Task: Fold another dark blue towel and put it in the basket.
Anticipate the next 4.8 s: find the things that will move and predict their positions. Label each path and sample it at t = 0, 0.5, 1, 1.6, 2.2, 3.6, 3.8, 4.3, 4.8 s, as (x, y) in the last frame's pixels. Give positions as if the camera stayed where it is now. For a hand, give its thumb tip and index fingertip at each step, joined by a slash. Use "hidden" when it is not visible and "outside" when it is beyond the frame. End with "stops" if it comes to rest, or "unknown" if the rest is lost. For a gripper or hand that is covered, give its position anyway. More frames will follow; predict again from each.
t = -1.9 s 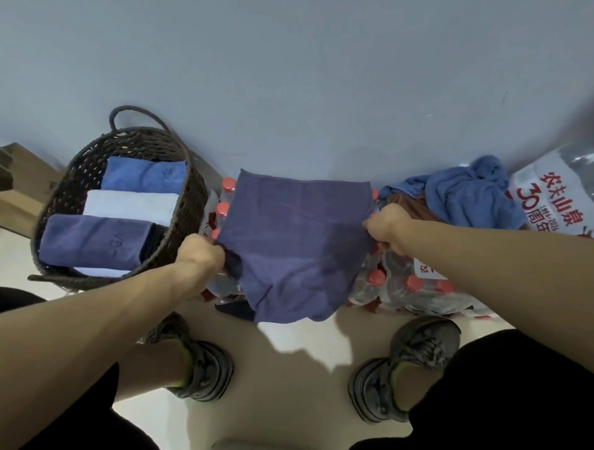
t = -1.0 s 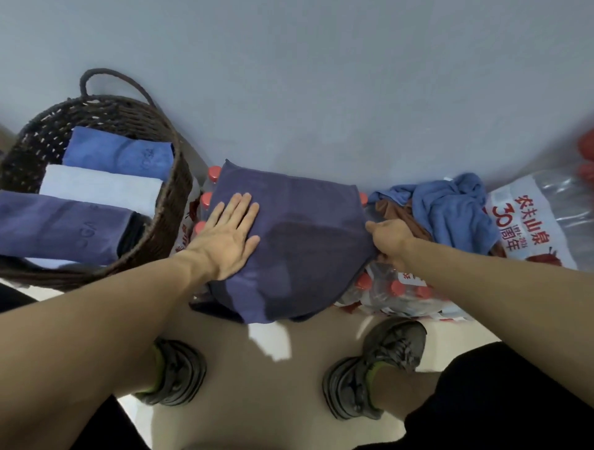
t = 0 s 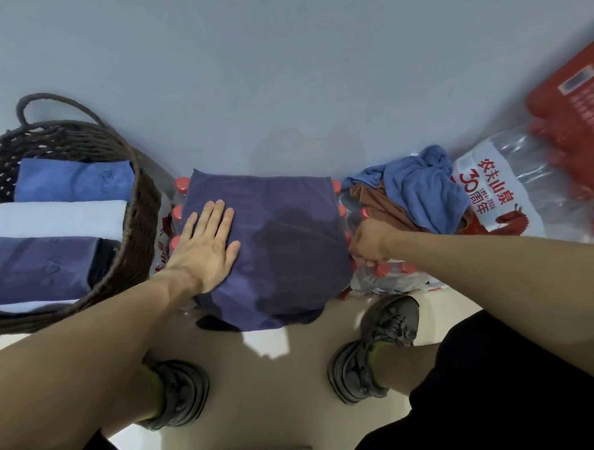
dark blue towel: (267, 249) (267, 248) (268, 251) (270, 256) (262, 257) (264, 263) (263, 263) (250, 257) (279, 290)
left hand: (237, 238)/(227, 206) (231, 211)/(215, 178) (199, 232)/(190, 229) (187, 278)/(183, 286) (162, 289)/(175, 312) (217, 345)/(212, 347) (240, 307)/(227, 318) (228, 262)/(224, 273) (270, 289)/(254, 283)
right hand: (350, 246)/(361, 258) (320, 221)/(315, 180) (314, 208)/(307, 186) (306, 267)/(298, 244) (299, 260)/(298, 244) (298, 267)/(299, 244) (281, 268)/(298, 266) (268, 293)/(263, 291) (247, 256)/(247, 258)

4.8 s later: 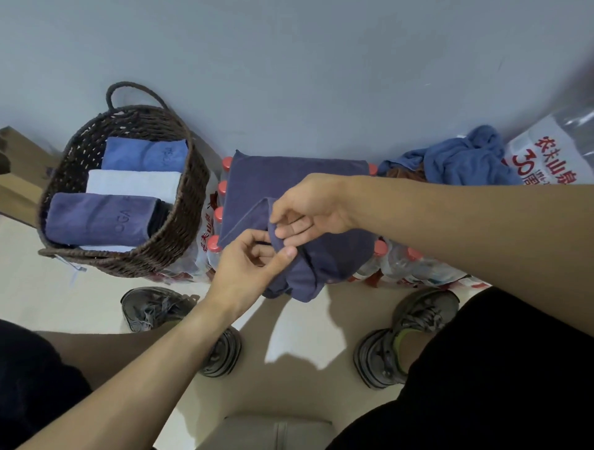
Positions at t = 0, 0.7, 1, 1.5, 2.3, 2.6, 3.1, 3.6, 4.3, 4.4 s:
dark blue towel: (302, 252) (292, 225) (300, 236) (292, 217) (303, 209) (298, 208) (300, 217) stops
left hand: (293, 249)/(281, 246) (252, 225)/(245, 245) (296, 218)/(288, 192) (272, 187)/(257, 184) (235, 168)/(239, 174) (264, 147)/(254, 159) (248, 151)/(247, 144) (247, 158)/(246, 156) (240, 164)/(234, 160) (245, 160)/(234, 159)
right hand: (274, 218)/(273, 219) (291, 256)/(300, 248) (273, 213)/(285, 227) (274, 252)/(284, 243) (369, 160)/(361, 172) (361, 142)/(358, 141) (357, 156)/(360, 164) (350, 170)/(356, 164) (353, 158)/(357, 163) (356, 158)/(355, 155)

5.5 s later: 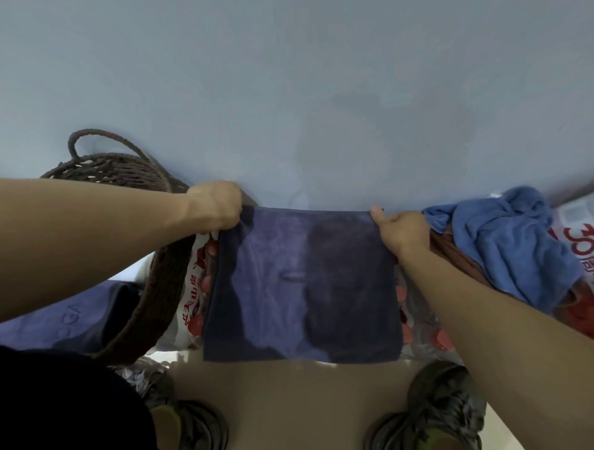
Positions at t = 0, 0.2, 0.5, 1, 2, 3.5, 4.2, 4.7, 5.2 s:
dark blue towel: (306, 286) (303, 285) (304, 293) (302, 291) (302, 294) (277, 302) (304, 288) (314, 289) (296, 288)
left hand: (235, 210)/(224, 206) (279, 215)/(277, 205) (364, 213)/(371, 189) (368, 200)/(368, 196) (366, 226)/(364, 200) (198, 363)/(198, 374) (269, 246)/(248, 215) (310, 290)/(305, 253) (362, 334)/(366, 296)
right hand: (373, 206)/(386, 235) (367, 223)/(376, 235) (372, 227)/(371, 223) (369, 295)/(367, 287) (410, 344)/(413, 358) (238, 225)/(232, 204) (340, 262)/(366, 231) (380, 269)/(397, 254) (370, 365)/(375, 365)

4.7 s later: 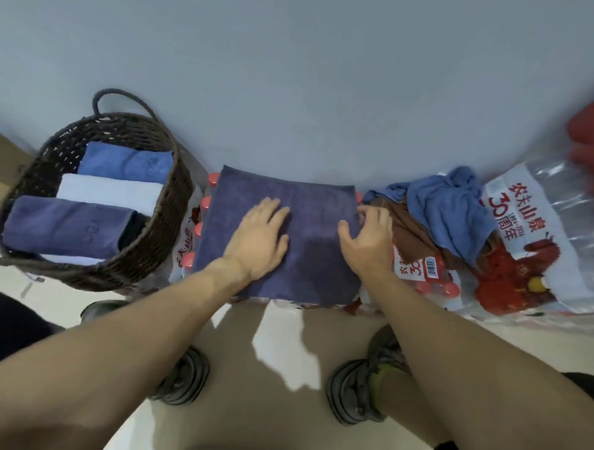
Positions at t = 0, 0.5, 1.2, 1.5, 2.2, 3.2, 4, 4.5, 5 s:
dark blue towel: (290, 237) (275, 236) (276, 235) (276, 250) (273, 235) (289, 228) (294, 228) stops
left hand: (286, 236)/(284, 207) (326, 274)/(332, 247) (325, 277)/(333, 247) (318, 260)/(308, 244) (330, 224)/(325, 223) (239, 264)/(245, 254) (237, 218)/(238, 217) (222, 203)/(222, 210) (245, 188)/(226, 196)
right hand: (343, 222)/(358, 212) (332, 302)/(337, 306) (337, 293)/(335, 297) (352, 248)/(363, 250) (334, 218)/(334, 211) (370, 212)/(375, 230) (359, 215)/(355, 224) (357, 226)/(358, 230) (360, 234)/(368, 244)

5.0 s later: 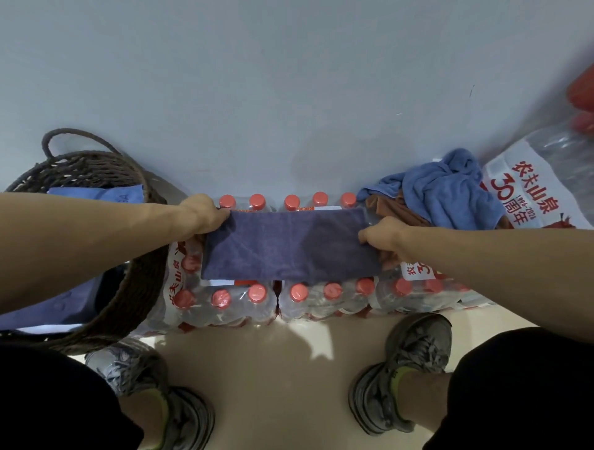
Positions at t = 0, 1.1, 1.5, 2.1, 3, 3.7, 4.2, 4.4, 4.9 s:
dark blue towel: (290, 245) (296, 253) (299, 254) (312, 246) (342, 256) (304, 246) (299, 248) (300, 249) (335, 269)
left hand: (229, 209)/(211, 221) (237, 245)/(236, 206) (263, 262)/(252, 218) (342, 257)/(330, 225) (325, 205)/(344, 217) (284, 233)/(279, 228) (277, 253)/(253, 253) (278, 254)/(264, 257) (306, 256)/(284, 258)
right hand: (360, 239)/(370, 248) (363, 253)/(371, 255) (366, 261)/(368, 260) (396, 217)/(404, 216) (324, 219)/(332, 221) (315, 249)/(313, 225) (307, 263)/(305, 229) (311, 264)/(308, 229) (351, 277)/(375, 279)

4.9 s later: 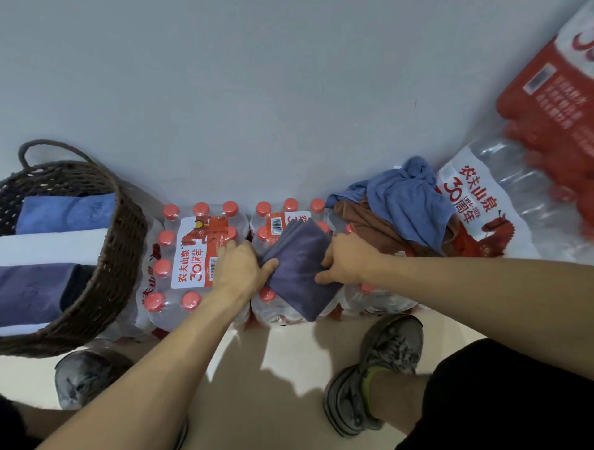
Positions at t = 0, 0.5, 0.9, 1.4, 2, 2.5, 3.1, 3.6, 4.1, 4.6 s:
dark blue towel: (302, 269) (312, 272) (303, 271) (293, 259) (286, 254) (294, 260) (287, 266) (286, 276) (297, 276) (282, 219)
left hand: (275, 258)/(254, 261) (303, 246)/(299, 234) (281, 221)/(285, 220) (265, 251)/(245, 225) (291, 305)/(279, 271) (270, 260)/(262, 265) (260, 256)/(247, 261) (267, 284)/(256, 283) (280, 273)/(267, 270) (288, 184)/(296, 187)
right hand: (315, 276)/(337, 276) (305, 269)/(288, 215) (314, 242)/(319, 246) (309, 247)/(322, 245) (306, 299)/(296, 260) (324, 284)/(317, 268) (306, 248)/(311, 244) (299, 244)/(316, 238) (311, 255)/(326, 263) (247, 241)/(248, 202)

